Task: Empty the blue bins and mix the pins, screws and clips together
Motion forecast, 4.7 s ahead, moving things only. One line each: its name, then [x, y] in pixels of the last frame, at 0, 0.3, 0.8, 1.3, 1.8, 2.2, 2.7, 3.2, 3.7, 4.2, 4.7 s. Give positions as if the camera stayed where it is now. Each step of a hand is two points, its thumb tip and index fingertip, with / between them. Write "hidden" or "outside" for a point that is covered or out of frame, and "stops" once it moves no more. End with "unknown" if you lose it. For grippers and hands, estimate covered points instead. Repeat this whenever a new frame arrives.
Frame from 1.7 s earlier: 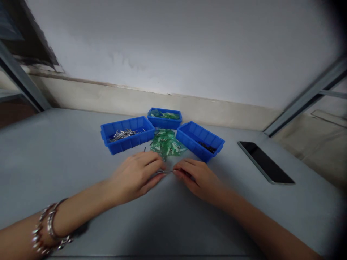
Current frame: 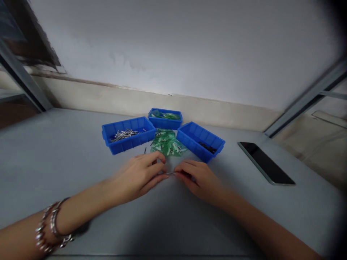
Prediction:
thin silver metal pin: [169, 173] [167, 166] [133, 132] hidden hidden hidden hidden hidden hidden hidden hidden
thin silver metal pin: [145, 152] [145, 152] [145, 152] [145, 152] hidden hidden hidden hidden [148, 154] [151, 155] [157, 161]
left hand: [165, 176]/[165, 174] [162, 167]/[161, 165] [132, 130]/[129, 129] [127, 129]/[123, 130] [150, 152]/[151, 148] [151, 159]/[156, 156] [149, 155]/[151, 153] [144, 152]/[143, 150] [145, 156]/[146, 151] [152, 157]/[152, 154] [151, 157]/[150, 159]
right hand: [176, 174]/[174, 178] [177, 171]/[172, 161] [178, 174]/[171, 165] [179, 176]/[171, 170] [178, 175]/[171, 170] [177, 175]/[171, 172] [178, 176]/[172, 177] stops

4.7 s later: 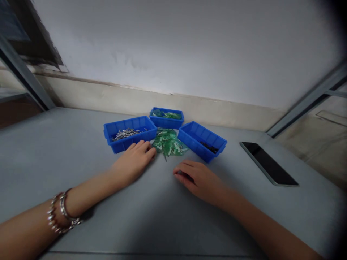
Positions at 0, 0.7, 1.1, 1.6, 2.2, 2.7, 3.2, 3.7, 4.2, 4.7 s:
thin silver metal pin: [158, 160] [169, 173] [170, 175] [169, 177] [170, 173] [170, 173] [170, 174] [170, 173] [140, 129] hidden
left hand: [152, 156]/[151, 158] [168, 175]/[169, 172] [168, 179]/[169, 177] [170, 182]/[169, 178] [169, 176]/[163, 174] [170, 174]/[167, 171] [169, 178]/[169, 175] [168, 176]/[169, 173] [141, 134]/[137, 131] [125, 131]/[118, 134]
right hand: [178, 175]/[175, 178] [178, 172]/[172, 172] [176, 175]/[171, 177] [173, 180]/[171, 183] [176, 175]/[173, 178] [177, 174]/[173, 175] [175, 176]/[173, 177] [176, 174]/[172, 177] [179, 174]/[171, 168] [180, 174]/[171, 171]

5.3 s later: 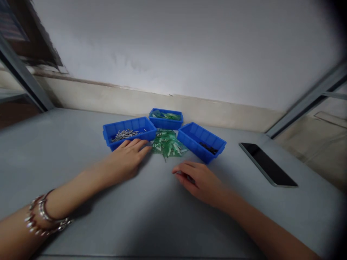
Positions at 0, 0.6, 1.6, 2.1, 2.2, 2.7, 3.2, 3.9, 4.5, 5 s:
small green plastic parts bag: [176, 149] [176, 149] [176, 149] [176, 160] [175, 161] [170, 172] [170, 173] [171, 173] [173, 171] [171, 170]
left hand: [134, 158]/[152, 148] [145, 152]/[153, 146] [150, 148]/[151, 148] [160, 166]/[163, 166] [160, 167]/[163, 168] [167, 177]/[170, 169] [166, 179]/[170, 172] [165, 178]/[169, 173] [166, 176]/[165, 173] [163, 172]/[169, 151]
right hand: [178, 176]/[172, 175] [177, 176]/[173, 178] [183, 165]/[180, 153] [180, 168]/[174, 165] [180, 168]/[173, 164] [177, 174]/[173, 175] [175, 177]/[171, 176] [175, 179]/[170, 175] [175, 176]/[178, 181] [176, 176]/[187, 184]

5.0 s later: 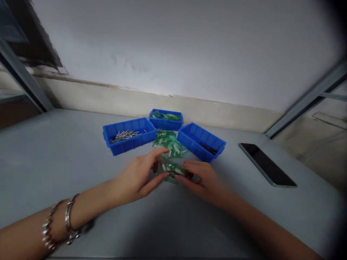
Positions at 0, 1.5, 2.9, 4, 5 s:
small green plastic parts bag: [172, 170] [171, 171] [174, 168] [174, 164] [171, 116]
left hand: [164, 173]/[170, 152] [168, 176]/[172, 158] [163, 151]/[170, 154] [167, 169]/[169, 155] [160, 169]/[168, 158]
right hand: [176, 176]/[188, 185] [174, 182]/[185, 186] [185, 167]/[175, 163] [181, 168]/[187, 177] [179, 119]/[176, 120]

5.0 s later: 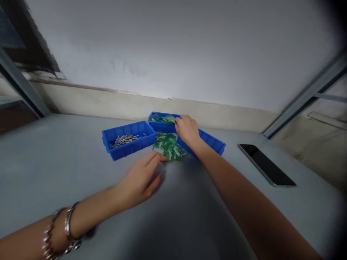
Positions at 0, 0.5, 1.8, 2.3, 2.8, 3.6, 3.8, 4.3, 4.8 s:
shiny green bag with metal parts: hidden hidden [165, 148] [165, 148] [167, 147] [164, 153] [164, 154] [166, 159] [166, 159]
left hand: [161, 174]/[169, 163] [161, 176]/[171, 167] [158, 175]/[167, 166] [154, 168]/[162, 163] [154, 164]/[159, 156] [163, 162]/[164, 165] [164, 163]/[164, 168] [167, 165]/[158, 178] [167, 163]/[158, 175]
right hand: [178, 122]/[176, 123] [173, 125]/[170, 124] [171, 132]/[167, 127] [171, 162]/[169, 151] [178, 150]/[175, 153] [174, 154]/[171, 161] [170, 155]/[171, 163] [166, 159]/[169, 167] [166, 161]/[165, 166]

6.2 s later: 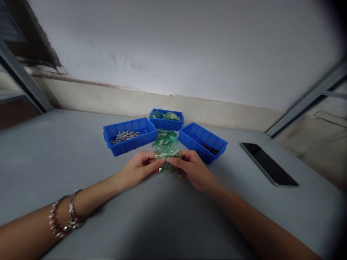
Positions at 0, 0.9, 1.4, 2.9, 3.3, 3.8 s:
shiny green bag with metal parts: [168, 155] [169, 155] [168, 154] [170, 158] [183, 135] hidden
crumpled green plastic bag: [168, 169] [170, 166] [169, 164] [169, 169] [174, 163] [172, 161]
left hand: [167, 160]/[159, 173] [163, 154]/[158, 168] [162, 153]/[157, 165] [169, 163]/[161, 173] [171, 167]/[165, 180] [170, 172]/[165, 184]
right hand: [167, 159]/[171, 164] [177, 156]/[165, 150] [176, 145]/[172, 160] [167, 161]/[169, 167] [182, 135]/[182, 141] [172, 108]/[169, 111]

